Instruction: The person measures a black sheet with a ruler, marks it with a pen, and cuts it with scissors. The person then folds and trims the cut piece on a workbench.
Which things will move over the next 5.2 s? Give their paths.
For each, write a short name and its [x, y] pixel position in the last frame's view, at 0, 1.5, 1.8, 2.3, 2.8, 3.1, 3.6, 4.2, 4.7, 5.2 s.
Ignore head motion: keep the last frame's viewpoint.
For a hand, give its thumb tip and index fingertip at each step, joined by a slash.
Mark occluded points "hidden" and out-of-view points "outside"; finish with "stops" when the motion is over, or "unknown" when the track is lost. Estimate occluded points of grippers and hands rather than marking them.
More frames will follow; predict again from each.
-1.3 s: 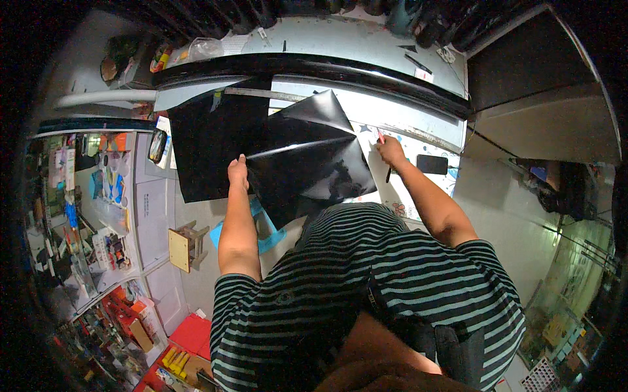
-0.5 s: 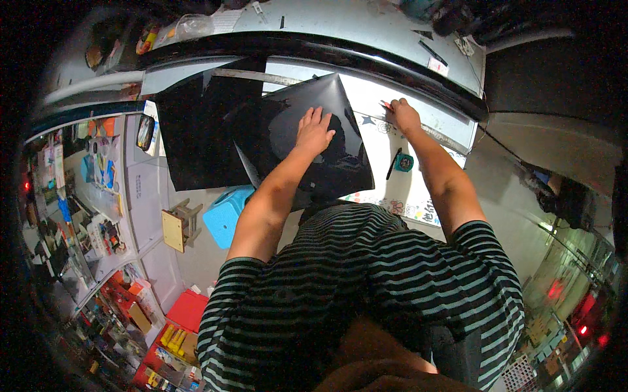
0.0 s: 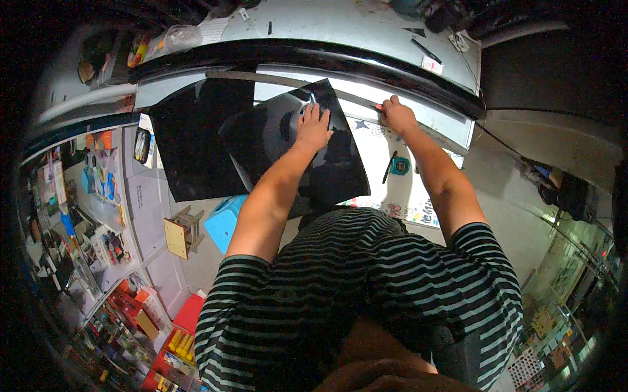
long steel ruler: [348, 96] [357, 87] [354, 99] [349, 101] stops
small red pen-like cutter: [380, 108] [389, 87] [383, 102] [381, 105] [358, 93] [343, 89] stops
left hand: [330, 132]/[326, 110] [339, 124]/[336, 107] [338, 120]/[335, 100] [336, 116]/[337, 95] [337, 115]/[337, 95] [338, 115]/[336, 96] [340, 114]/[336, 97] [336, 109]/[336, 96] stops
right hand: [387, 114]/[388, 108] [391, 99]/[395, 90] [386, 112]/[390, 104] [386, 112]/[389, 108] [359, 99]/[364, 97] [345, 92]/[348, 90] [340, 93]/[345, 91] [339, 91]/[345, 90] [344, 92]/[345, 90] [344, 92]/[348, 91]

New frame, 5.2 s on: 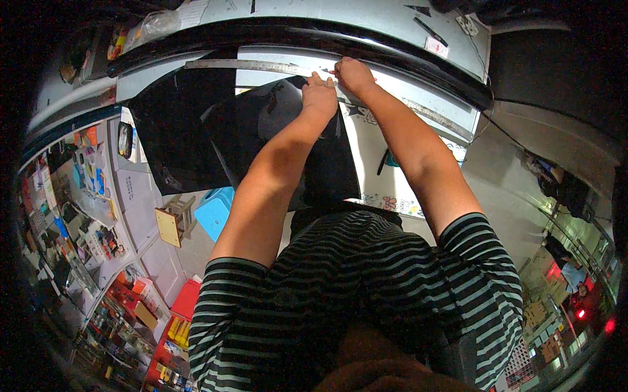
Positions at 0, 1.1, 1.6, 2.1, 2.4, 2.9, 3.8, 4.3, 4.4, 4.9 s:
glossy black film sheet: [276, 133] [276, 133] [276, 133] [287, 145] [290, 149] [232, 199] [257, 79] [277, 120] [282, 120] [286, 129]
small red pen-like cutter: [332, 72] [344, 74] [380, 85] [387, 92] [394, 112] [382, 138] [386, 142] [391, 141] [391, 139] [381, 112]
left hand: [328, 92]/[327, 79] [329, 91]/[327, 77] [311, 95]/[305, 76] [226, 123]/[201, 125] [220, 123]/[207, 126] [170, 126]/[168, 118] [221, 138]/[231, 139] [250, 166]/[253, 173] [250, 171]/[252, 178] [244, 182]/[243, 186]
right hand: [336, 73]/[341, 72] [345, 76]/[350, 75] [381, 93]/[384, 87] [393, 95]/[395, 92] [394, 114]/[399, 114] [383, 144]/[386, 140] [384, 147]/[385, 141] [387, 147]/[389, 142] [386, 144]/[388, 140] [383, 116]/[385, 113]

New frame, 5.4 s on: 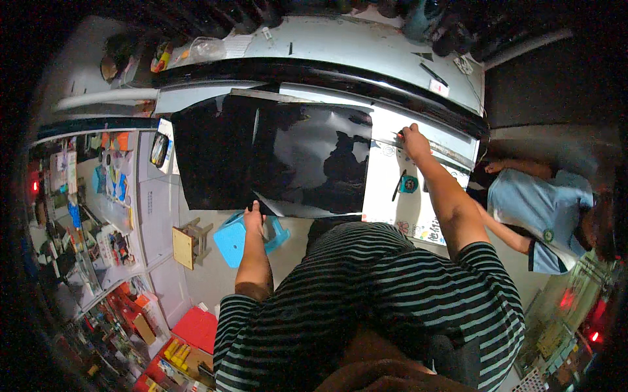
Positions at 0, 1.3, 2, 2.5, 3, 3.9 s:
glossy black film sheet: [310, 160] [278, 158] [241, 162] [191, 174] [232, 148] [273, 138]
black film sheet with curved edge: [213, 155] [213, 155] [223, 159] [197, 206] [203, 177] [291, 203]
small red pen-like cutter: [399, 135] [366, 187] [362, 196] [365, 194] [376, 193] [398, 175]
left hand: [255, 200]/[252, 203] [223, 196]/[228, 202] [174, 174]/[173, 172] [128, 159]/[125, 156] [132, 156]/[125, 143] [96, 165]/[89, 155]
right hand: [405, 138]/[404, 135] [366, 194]/[367, 189] [363, 201]/[365, 198] [366, 200]/[367, 197] [374, 197]/[377, 196] [391, 178]/[389, 181]

